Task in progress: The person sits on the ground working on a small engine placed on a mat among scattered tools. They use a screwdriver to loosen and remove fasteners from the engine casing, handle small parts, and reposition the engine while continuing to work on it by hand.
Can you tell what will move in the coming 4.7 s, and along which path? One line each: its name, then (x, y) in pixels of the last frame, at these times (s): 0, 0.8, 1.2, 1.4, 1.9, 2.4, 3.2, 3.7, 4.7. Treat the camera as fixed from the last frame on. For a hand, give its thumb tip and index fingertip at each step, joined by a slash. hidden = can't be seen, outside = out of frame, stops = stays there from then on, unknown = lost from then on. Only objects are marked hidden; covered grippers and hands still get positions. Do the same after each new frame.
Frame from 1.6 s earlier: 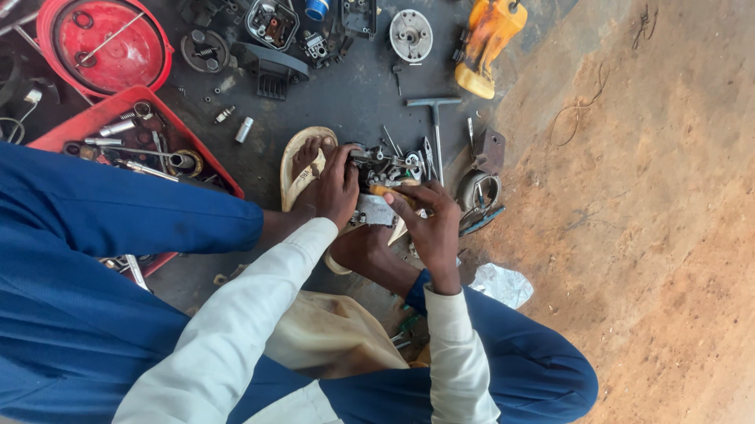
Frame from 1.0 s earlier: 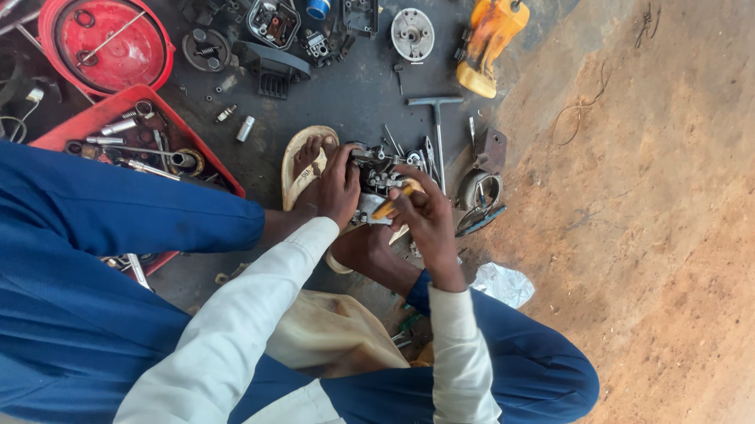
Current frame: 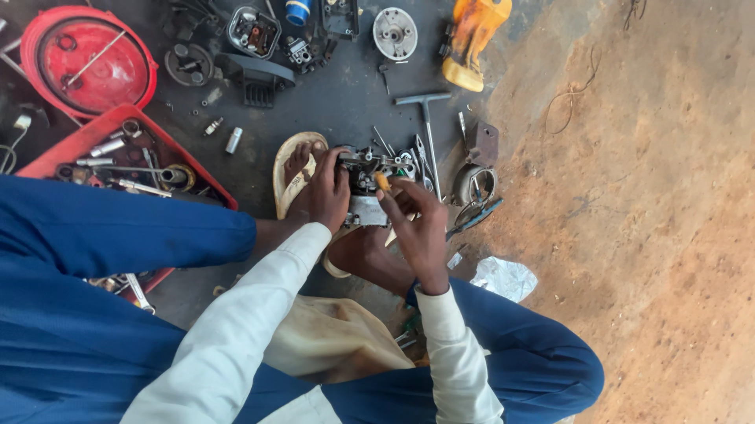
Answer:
yellow T-handle screwdriver: (383, 184) (382, 198) (371, 204) (367, 197) (350, 210) (360, 187) (363, 190) (366, 202) (372, 227)
left hand: (344, 168)/(348, 151) (348, 164)/(349, 152) (362, 159)/(351, 153) (363, 158)/(353, 154) (355, 162)/(347, 161) (352, 165)/(349, 155) (363, 158)/(351, 162) (361, 166)/(348, 167) (367, 162)/(354, 158)
right hand: (380, 197)/(391, 174) (363, 216)/(370, 175) (359, 219)/(381, 189) (352, 202)/(380, 191) (341, 224)/(336, 225) (342, 193)/(341, 185) (379, 224)/(379, 221) (362, 210)/(361, 199) (370, 217)/(363, 196)

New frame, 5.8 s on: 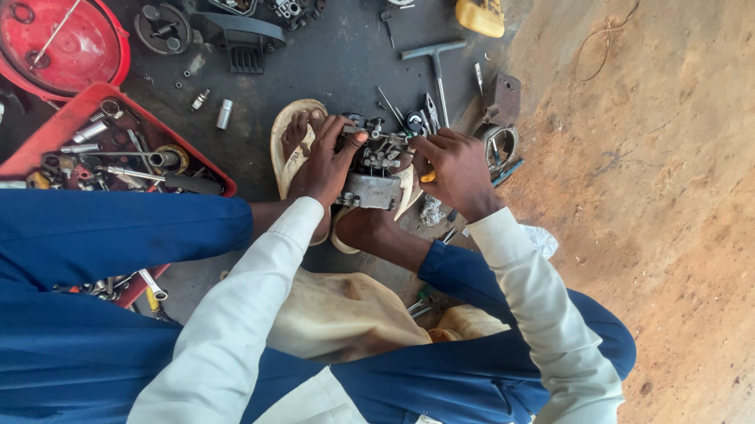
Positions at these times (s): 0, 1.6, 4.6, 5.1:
yellow T-handle screwdriver: (427, 177) hidden (378, 190) (429, 195)
right hand: (422, 171)/(418, 152) (364, 125)/(374, 114) (385, 197)/(381, 156) (418, 196)/(420, 171)

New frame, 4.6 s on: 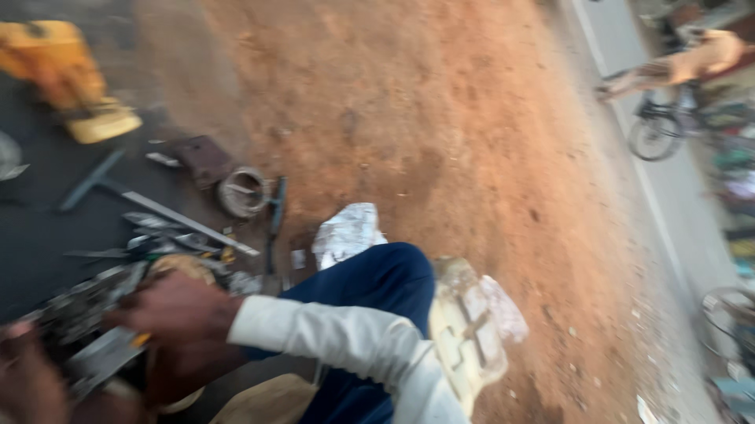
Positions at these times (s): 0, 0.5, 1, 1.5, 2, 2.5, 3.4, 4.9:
small grey metal engine block: hidden (108, 324) (112, 322) (112, 322) (114, 323) (118, 322) (116, 325) (121, 314)
yellow T-handle screwdriver: (142, 338) (176, 303) (162, 305) (160, 313) (151, 316) (136, 306) (135, 319) (136, 304)
right hand: (158, 334)/(108, 312) (170, 312)/(143, 296) (158, 307)/(124, 298) (167, 313)/(126, 311) (148, 316)/(133, 304) (132, 297)/(126, 293) (137, 309)/(101, 306) (124, 287)/(109, 293)

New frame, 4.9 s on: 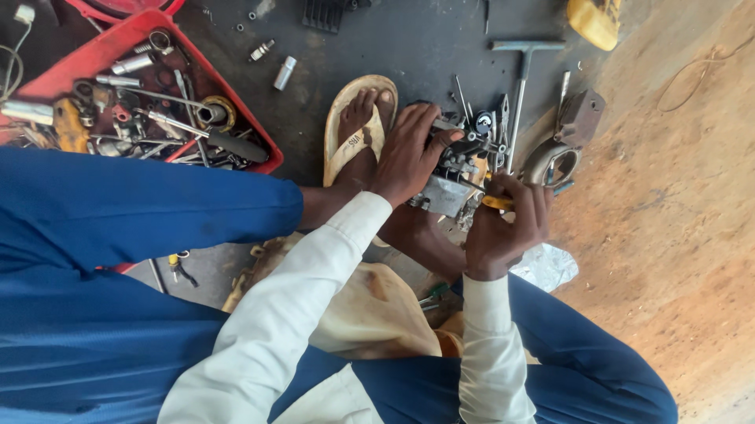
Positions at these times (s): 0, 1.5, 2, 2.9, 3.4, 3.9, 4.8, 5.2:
small grey metal engine block: (448, 171) (452, 170) (440, 162) (459, 131) stops
yellow T-handle screwdriver: (495, 203) (505, 193) (525, 205) (521, 192) (533, 180) (526, 212) (513, 193) (519, 185)
left hand: (460, 133)/(438, 107) (458, 130)/(437, 103) (445, 123)/(421, 96) (467, 83)/(447, 63) (471, 83)/(452, 65) (472, 81)/(449, 66) (471, 82)/(447, 66) (469, 82)/(441, 76)
right hand: (502, 181)/(500, 178) (497, 196)/(502, 190) (534, 217)/(532, 193) (511, 201)/(514, 185) (518, 189)/(522, 173) (520, 216)/(518, 202) (511, 211)/(491, 179) (521, 200)/(507, 170)

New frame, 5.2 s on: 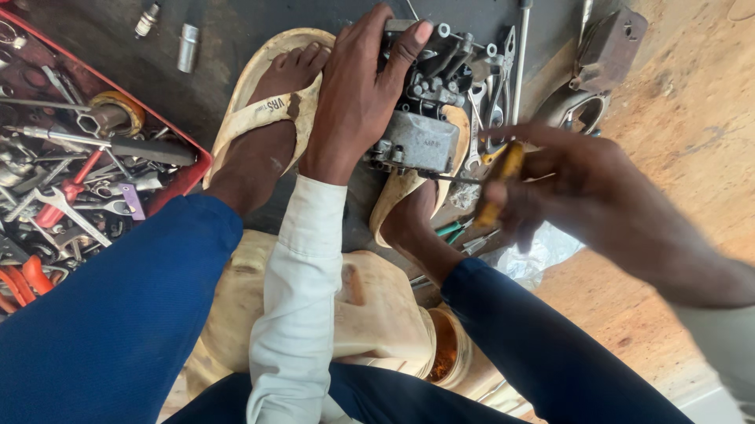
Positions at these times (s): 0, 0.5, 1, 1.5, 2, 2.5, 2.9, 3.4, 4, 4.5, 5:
small grey metal engine block: (426, 102) (427, 106) (426, 103) (426, 103) (421, 103) (422, 105) (423, 104) (421, 104) (382, 99) (396, 100) (411, 106)
yellow T-handle screwdriver: (498, 185) (497, 202) (505, 189) (496, 196) (494, 180) (495, 184) (501, 171) (505, 186) (467, 178) (483, 154) (483, 181)
left hand: (425, 37)/(396, 25) (423, 38)/(393, 31) (423, 35)/(394, 34) (425, 29)/(393, 40) (422, 29)/(390, 39) (422, 28)/(386, 44) (421, 26)/(385, 44) (414, 24)/(379, 38) (371, 27)/(360, 54) (378, 21)/(362, 42) (406, 23)/(375, 40)
right hand: (499, 208)/(482, 163) (503, 215)/(489, 167) (500, 192)/(490, 139) (500, 221)/(474, 171) (496, 207)/(491, 166) (486, 188)/(477, 140) (485, 195)/(485, 159) (484, 205)/(468, 165) (461, 187)/(470, 147) (467, 179)/(478, 138) (485, 195)/(467, 147)

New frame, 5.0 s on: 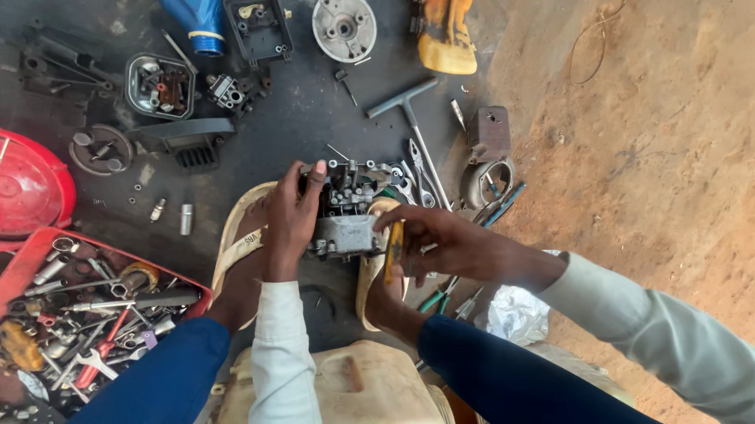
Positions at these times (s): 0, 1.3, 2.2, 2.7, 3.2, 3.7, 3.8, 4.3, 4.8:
small grey metal engine block: (347, 212) (348, 211) (349, 211) (350, 213) (353, 212) (349, 209) (348, 209) (355, 216) (359, 223)
yellow T-handle screwdriver: (393, 250) (401, 233) (395, 251) (401, 256) (399, 239) (394, 247) (396, 248) (409, 271) (410, 282)
left hand: (322, 165)/(311, 178) (324, 164)/(311, 182) (325, 164)/(314, 177) (327, 164)/(315, 177) (329, 166)/(315, 182) (326, 163)/(313, 181) (325, 162)/(313, 180) (337, 168)/(319, 180) (347, 172)/(328, 185)
right hand: (395, 259)/(376, 230) (399, 251)/(390, 230) (396, 259)/(379, 234) (411, 290)/(375, 232) (393, 240)/(382, 217) (418, 273)/(370, 240) (420, 268)/(372, 244) (418, 280)/(409, 257) (406, 294)/(415, 274)

